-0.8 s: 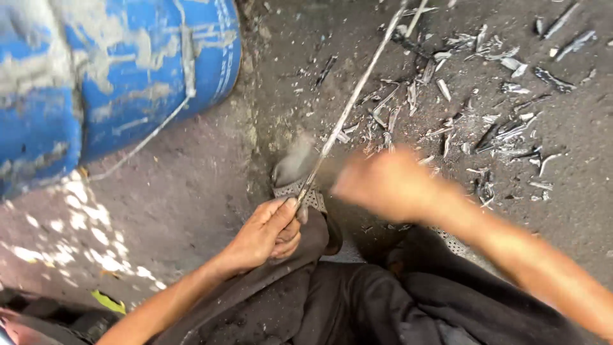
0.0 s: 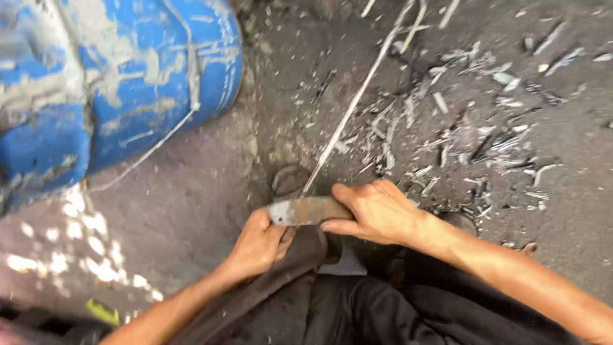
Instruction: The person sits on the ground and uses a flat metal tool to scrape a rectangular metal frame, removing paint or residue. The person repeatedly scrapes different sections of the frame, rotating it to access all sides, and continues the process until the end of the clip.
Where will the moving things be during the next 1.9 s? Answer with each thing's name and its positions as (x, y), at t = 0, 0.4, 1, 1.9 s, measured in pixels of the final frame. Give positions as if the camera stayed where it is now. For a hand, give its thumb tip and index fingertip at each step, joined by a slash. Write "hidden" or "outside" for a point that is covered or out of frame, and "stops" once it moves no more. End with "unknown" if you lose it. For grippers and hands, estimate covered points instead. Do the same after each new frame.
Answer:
flat metal scraper blade: (308, 211) (336, 137) (343, 148) (342, 118)
thin metal frame: (354, 101) (367, 115) (363, 117) (353, 114)
left hand: (289, 216)/(291, 233) (298, 207)/(300, 233) (296, 207)/(289, 235) (291, 206)/(294, 228)
right hand: (326, 229)/(351, 204) (357, 193)/(353, 172) (377, 151)/(391, 162) (353, 211)/(358, 187)

